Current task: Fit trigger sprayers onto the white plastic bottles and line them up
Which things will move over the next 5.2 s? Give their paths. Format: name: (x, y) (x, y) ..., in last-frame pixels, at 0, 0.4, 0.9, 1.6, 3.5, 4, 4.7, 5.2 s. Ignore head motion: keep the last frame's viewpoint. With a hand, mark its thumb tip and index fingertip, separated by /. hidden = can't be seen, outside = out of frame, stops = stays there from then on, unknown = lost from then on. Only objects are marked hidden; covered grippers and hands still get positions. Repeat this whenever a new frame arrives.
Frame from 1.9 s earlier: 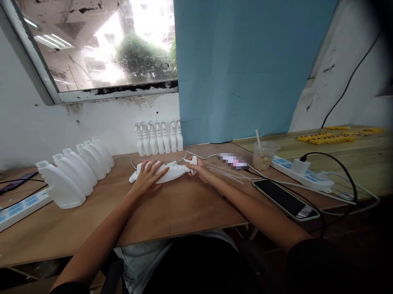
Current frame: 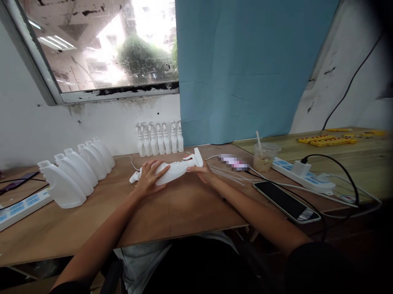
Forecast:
white plastic bottle: (169, 172) (170, 170) (172, 169) (173, 154) (180, 146) stops
white trigger sprayer: (197, 158) (198, 155) (203, 143) (200, 136) (179, 128) stops
white trigger sprayer: hidden hidden hidden hidden (151, 180) (157, 184) (159, 184) (172, 184)
left hand: (166, 181)/(169, 166) (167, 180)/(171, 164) (158, 170)/(156, 165) (164, 175)/(164, 166) (154, 175)/(149, 174) (164, 189)/(163, 185) (161, 188)/(163, 182) (176, 187)/(177, 180)
right hand: (187, 169)/(185, 158) (189, 165)/(187, 155) (200, 152)/(198, 147) (175, 156)/(177, 151) (190, 175)/(184, 169) (189, 174)/(184, 175) (189, 174)/(183, 172) (185, 169)/(184, 171)

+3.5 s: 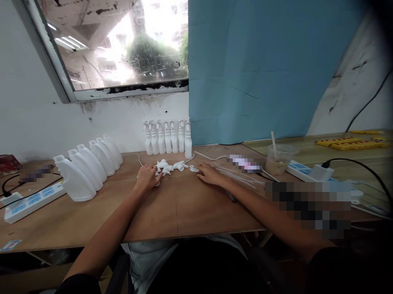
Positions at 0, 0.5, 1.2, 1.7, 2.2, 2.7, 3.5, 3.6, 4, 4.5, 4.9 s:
white trigger sprayer: (158, 178) (164, 182) (166, 182) (179, 183) (177, 184) (178, 185) (179, 185) stops
small white ring gasket: hidden hidden (194, 172) (191, 169) (180, 182) (180, 182) hidden hidden hidden hidden hidden
thin clear dip tube: hidden hidden hidden hidden hidden hidden hidden hidden hidden (216, 166) (214, 151)
left hand: (162, 173)/(156, 172) (171, 188)/(171, 184) (168, 187)/(170, 180) (183, 187)/(185, 179) (185, 189)/(184, 174) (182, 192)/(181, 180) (182, 191)/(182, 183) stops
right hand: (197, 175)/(192, 168) (196, 174)/(191, 174) (197, 174)/(190, 171) (193, 168)/(192, 170) (185, 185)/(179, 186) (184, 187)/(182, 184) (183, 187)/(181, 185) (182, 187)/(182, 185) (187, 183)/(183, 181) (222, 171)/(219, 171) (219, 156)/(214, 154)

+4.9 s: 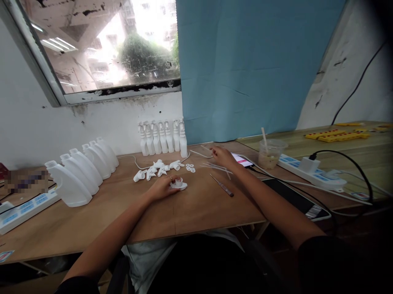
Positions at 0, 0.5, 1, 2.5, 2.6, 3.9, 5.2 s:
white plastic bottle: (70, 185) (70, 185) (70, 185) (70, 185) (70, 185) (74, 169) (139, 175)
white trigger sprayer: (179, 185) (179, 184) (180, 185) (179, 182) (178, 184) (199, 154) (215, 141)
thin clear dip tube: (209, 149) (208, 149) (190, 156) (169, 161) (168, 163) (198, 133) (195, 155)
left hand: (179, 190)/(181, 181) (180, 191)/(179, 180) (181, 192)/(180, 181) (181, 186)/(172, 175) (181, 185)/(171, 176) (98, 160)/(71, 153) (157, 174)/(161, 160)
right hand: (213, 154)/(209, 152) (209, 144)/(207, 143) (184, 166)/(183, 171) (187, 174)/(178, 165) (186, 179)/(174, 177) (200, 159)/(198, 149) (216, 142)/(212, 146)

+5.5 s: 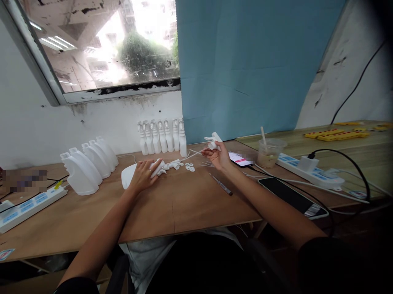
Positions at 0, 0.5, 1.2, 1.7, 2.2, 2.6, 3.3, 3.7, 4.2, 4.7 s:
white plastic bottle: (139, 174) (142, 174) (150, 177) (151, 178) stops
white trigger sprayer: (214, 140) (206, 145) (188, 169) stops
thin clear dip tube: (194, 154) (186, 159) hidden hidden hidden hidden hidden hidden hidden hidden
left hand: (157, 173)/(161, 160) (160, 176)/(166, 162) (168, 183)/(174, 169) (171, 185)/(178, 172) stops
right hand: (214, 141)/(211, 146) (204, 146)/(202, 150) (182, 177)/(181, 168) (182, 175)/(183, 172) (182, 172)/(184, 173) (183, 174)/(185, 170) stops

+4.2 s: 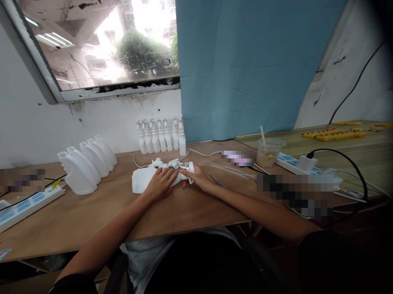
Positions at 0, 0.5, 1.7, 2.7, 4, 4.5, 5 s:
white plastic bottle: (150, 180) (151, 179) (150, 179) (150, 179) (168, 173) stops
white trigger sprayer: (190, 171) (189, 171) (189, 171) (189, 170) (195, 162) stops
left hand: (172, 185)/(178, 171) (171, 185)/(177, 172) (172, 185)/(178, 171) (171, 183)/(178, 170) (167, 181)/(164, 162) stops
right hand: (180, 171)/(183, 169) (181, 173)/(185, 168) (181, 173)/(186, 167) (181, 171)/(184, 167) (187, 166)/(189, 163) (189, 180)/(183, 153) (188, 173)/(184, 157)

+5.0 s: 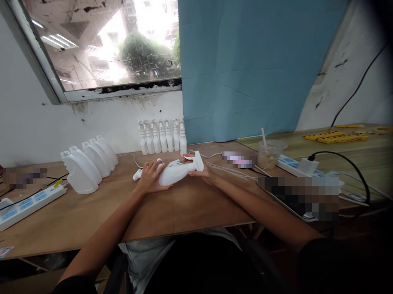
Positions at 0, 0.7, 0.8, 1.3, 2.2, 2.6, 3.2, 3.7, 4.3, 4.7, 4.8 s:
white plastic bottle: (171, 173) (176, 177) (178, 180) (163, 145) (174, 143) (176, 143) stops
white trigger sprayer: (198, 161) (204, 152) (205, 148) (147, 116) (173, 126) stops
white trigger sprayer: hidden hidden hidden (177, 164) (177, 164) (177, 164) (177, 169) (185, 178) stops
small white ring gasket: hidden hidden hidden hidden hidden hidden hidden (191, 165) (183, 174) hidden hidden
left hand: (169, 184)/(167, 165) (170, 175)/(170, 167) (170, 174)/(170, 177) (156, 149)/(155, 152) (177, 150)/(171, 150) (176, 152)/(171, 150) (175, 171)/(180, 169) (183, 178)/(183, 173) (185, 180)/(186, 175) stops
right hand: (189, 174)/(184, 158) (203, 167)/(191, 153) (206, 163)/(193, 149) (200, 157)/(193, 150) (195, 176)/(189, 174) (195, 176)/(189, 174) (194, 175)/(188, 174) (193, 166)/(189, 165) (187, 177)/(183, 177) stops

